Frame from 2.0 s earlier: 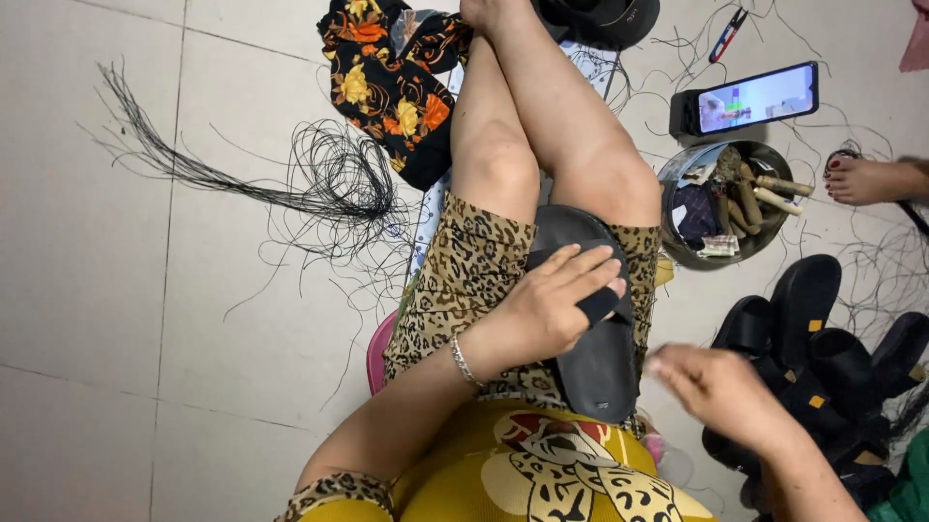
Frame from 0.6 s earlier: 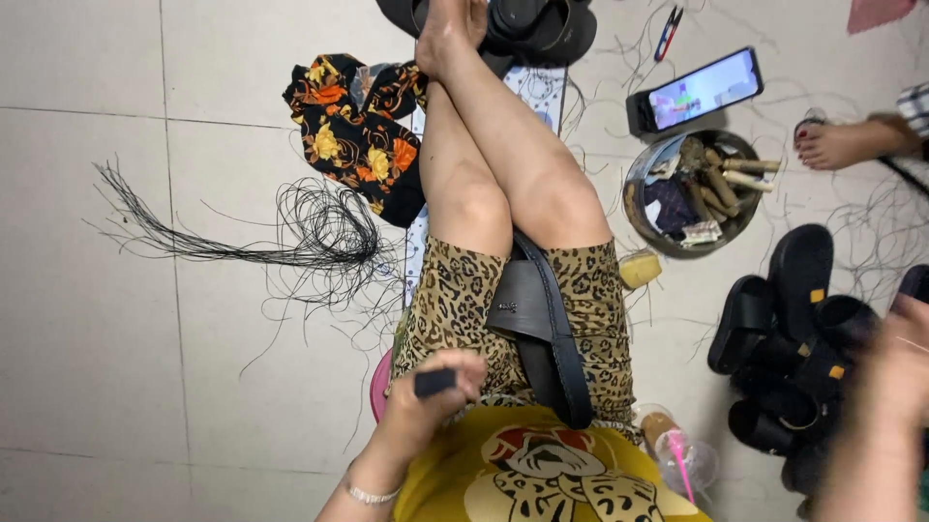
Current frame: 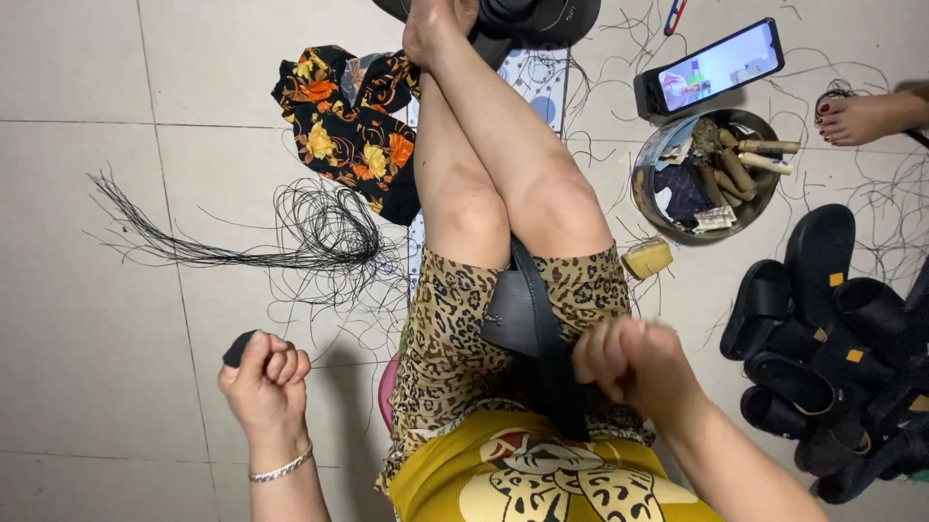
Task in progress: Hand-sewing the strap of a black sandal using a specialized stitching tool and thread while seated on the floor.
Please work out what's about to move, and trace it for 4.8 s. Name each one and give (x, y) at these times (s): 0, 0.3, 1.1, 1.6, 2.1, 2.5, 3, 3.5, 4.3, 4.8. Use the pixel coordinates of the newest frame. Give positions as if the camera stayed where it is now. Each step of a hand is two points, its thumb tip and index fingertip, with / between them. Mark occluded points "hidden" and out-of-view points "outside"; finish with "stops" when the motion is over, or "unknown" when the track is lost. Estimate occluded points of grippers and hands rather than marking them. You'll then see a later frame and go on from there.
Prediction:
stitching awl: (615, 380) (697, 308) (584, 328) (563, 335) (568, 331) (605, 337) hidden hidden (610, 339) (683, 302)
left hand: (255, 337)/(269, 350) (294, 330)/(283, 333) (508, 335)/(528, 307) (500, 395)/(498, 378) (530, 360)/(520, 319) (475, 351)/(454, 304) (453, 357)/(461, 333) (469, 369)/(467, 376) (527, 419)/(495, 428) (408, 396)/(427, 346)
right hand: (622, 330)/(623, 365) (691, 274)/(692, 238) (618, 350)/(574, 320) (570, 346)/(575, 330) (600, 349)/(593, 336) (630, 344)/(617, 332) (614, 308)/(614, 300) unknown

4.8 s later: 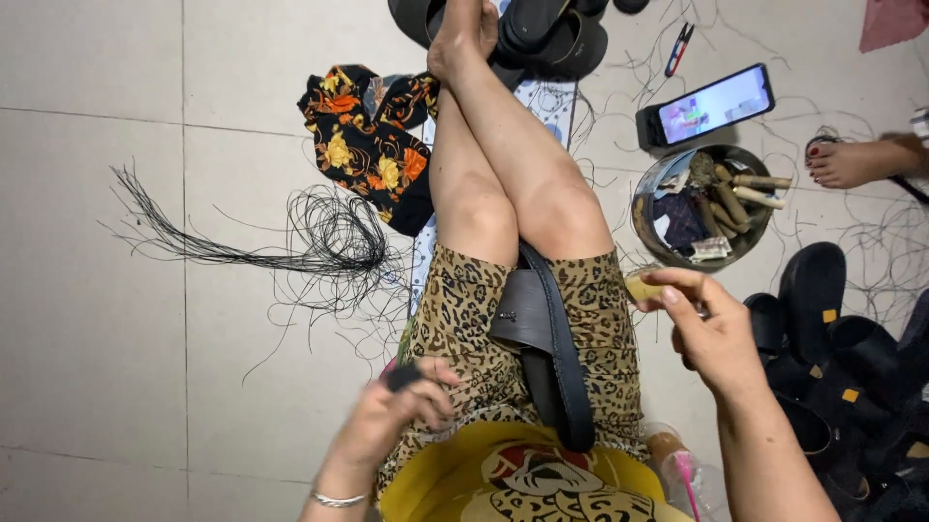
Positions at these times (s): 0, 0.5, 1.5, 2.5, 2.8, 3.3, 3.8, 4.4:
black slide sandal: (546, 339) (553, 332) (588, 343) (572, 349) (568, 347) (571, 343) (575, 356) (567, 339)
stitching awl: (697, 328) (602, 336) (648, 395) (620, 372) (604, 375) (619, 373) (598, 371) (596, 350)
left hand: (422, 401)/(444, 354) (375, 350)/(390, 330) (408, 340)/(421, 324) (571, 408)/(550, 316) (573, 411)/(560, 314) (587, 400)/(560, 313) (578, 407)/(548, 330) (541, 376)/(546, 367)
right hand: (660, 294)/(650, 276) (573, 356)/(587, 284) (614, 391)/(648, 315) (637, 399)/(606, 354) (634, 402)/(600, 369) (645, 403)/(609, 353) (601, 374)/(604, 360) (608, 363)/(618, 358)

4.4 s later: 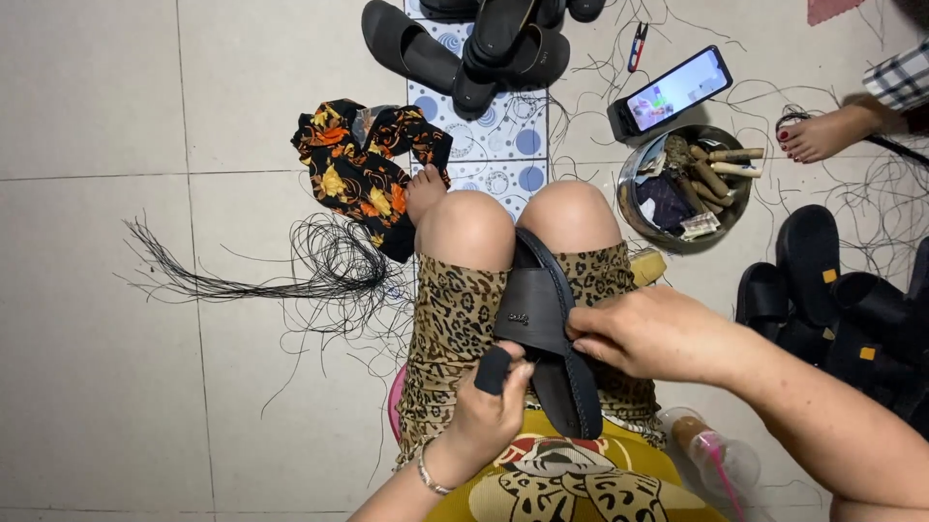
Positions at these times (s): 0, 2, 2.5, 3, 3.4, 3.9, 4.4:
stitching awl: (575, 336) (604, 398) (657, 330) (584, 353) (563, 352) hidden hidden
left hand: (527, 368)/(529, 358) (313, 333)/(347, 320) (264, 292)/(286, 299) (560, 384)/(516, 293) (566, 386)/(520, 297) (530, 410)/(528, 401) (524, 400)/(523, 394)
right hand: (587, 346)/(597, 341) (607, 400)/(599, 389) (638, 286)/(645, 312) (628, 378)/(577, 346) (581, 367)/(578, 345) (584, 354)/(588, 342) (573, 347)/(583, 340)

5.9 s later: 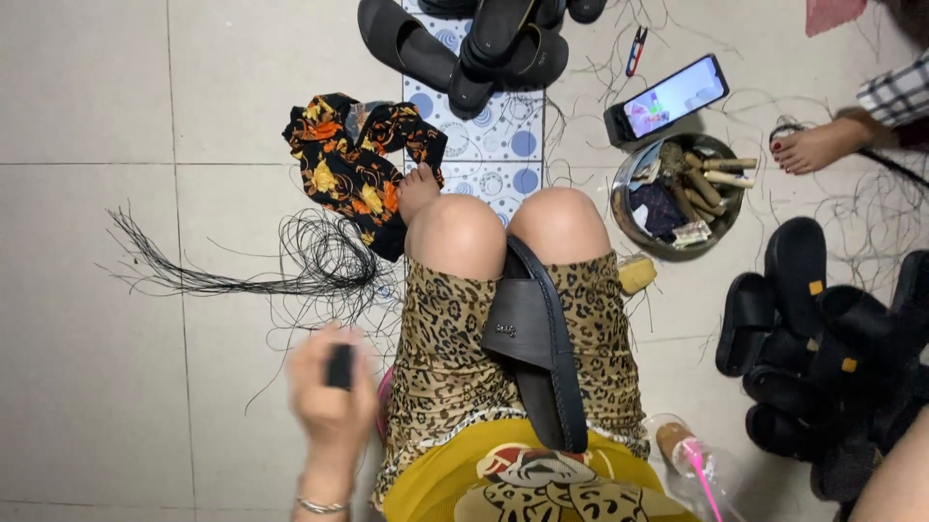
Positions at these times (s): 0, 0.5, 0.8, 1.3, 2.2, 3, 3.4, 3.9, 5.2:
black slide sandal: (537, 341) (537, 341) (537, 341) (537, 341) (540, 335) (545, 344) (552, 354) (543, 338) (547, 341)
stitching awl: (600, 366) (606, 375) (601, 368) (592, 355) (566, 346) (580, 357) (587, 363) (584, 342) (582, 349)
left hand: (368, 351)/(357, 333) (351, 366)/(396, 375) (317, 316)/(345, 352) (498, 365)/(448, 297) (567, 387)/(514, 303) (520, 360)/(499, 330) (537, 380)/(519, 337) (554, 376)/(542, 343) (548, 367)/(509, 310)
right hand: (794, 247)/(796, 241) (606, 384)/(600, 386) (611, 315)/(630, 361) (627, 380)/(586, 341) (570, 355)/(582, 339) (575, 341)/(585, 336) (598, 373)/(588, 350) (588, 356)/(585, 331) (586, 360)/(586, 342)

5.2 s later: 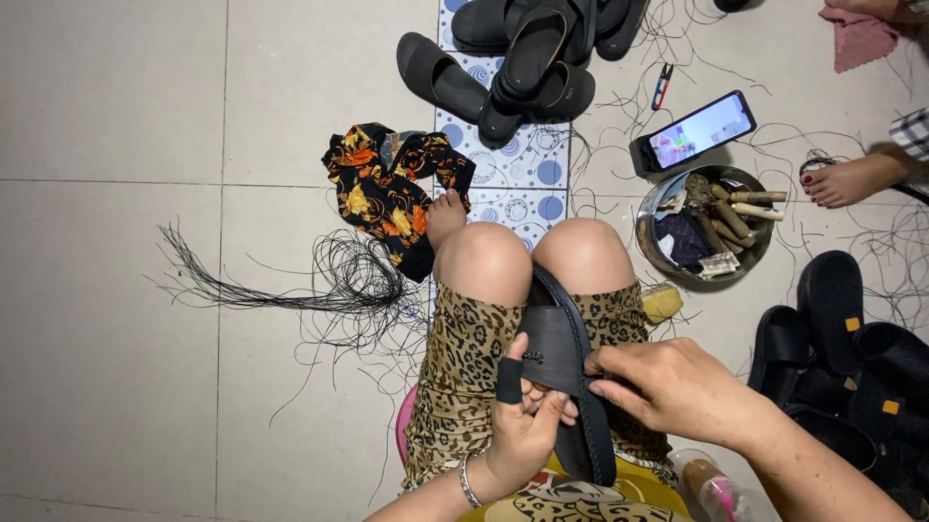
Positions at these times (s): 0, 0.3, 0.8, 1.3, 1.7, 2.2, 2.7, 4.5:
stitching awl: (598, 378) (595, 384) (596, 382) (597, 384) (598, 388) (592, 366) (710, 381) hidden
left hand: (562, 395)/(526, 336) (569, 420)/(551, 363) (564, 406)/(532, 343) (553, 393)/(518, 336) (559, 420)/(531, 354) (560, 393)/(524, 331) (547, 409)/(533, 347) (508, 390)/(486, 385)
right hand: (602, 390)/(602, 372) (603, 394)/(601, 375) (603, 393)/(600, 375) (605, 396)/(600, 378) (604, 399)/(600, 379) (609, 382)/(607, 369) (748, 419)/(688, 368) (728, 327)/(726, 300)

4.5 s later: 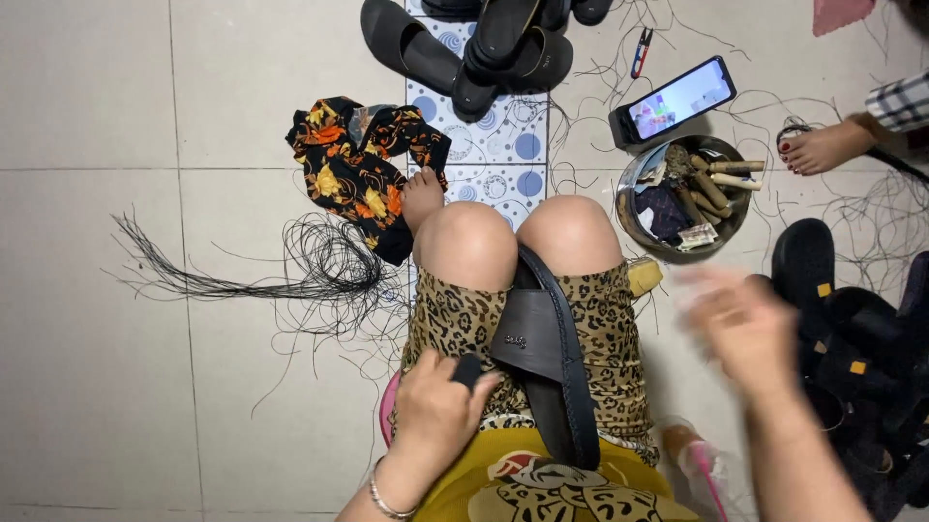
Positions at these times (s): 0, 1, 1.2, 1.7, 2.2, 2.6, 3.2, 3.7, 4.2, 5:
stitching awl: hidden (600, 358) (581, 369) (561, 368) (641, 368) (712, 368) (616, 373) (584, 361) hidden hidden
black sewing thread strand: hidden hidden hidden hidden hidden (646, 363) (507, 382) (484, 379) hidden hidden
left hand: (495, 379)/(472, 374) (488, 382)/(441, 312) (556, 410)/(524, 319) (553, 393)/(516, 323) (534, 406)/(542, 402) (531, 388)/(534, 391) (483, 406)/(492, 386) (454, 397)/(460, 372) (375, 375)/(351, 347) (363, 361)/(394, 400)
right hand: (716, 308)/(714, 280) (634, 379)/(598, 336) (625, 397)/(575, 364) (577, 377)/(574, 355) (586, 369)/(588, 358) (746, 405)/(721, 380) (623, 378)/(643, 372) (593, 367)/(591, 342) (886, 279)/(902, 267) (591, 360)/(591, 393)

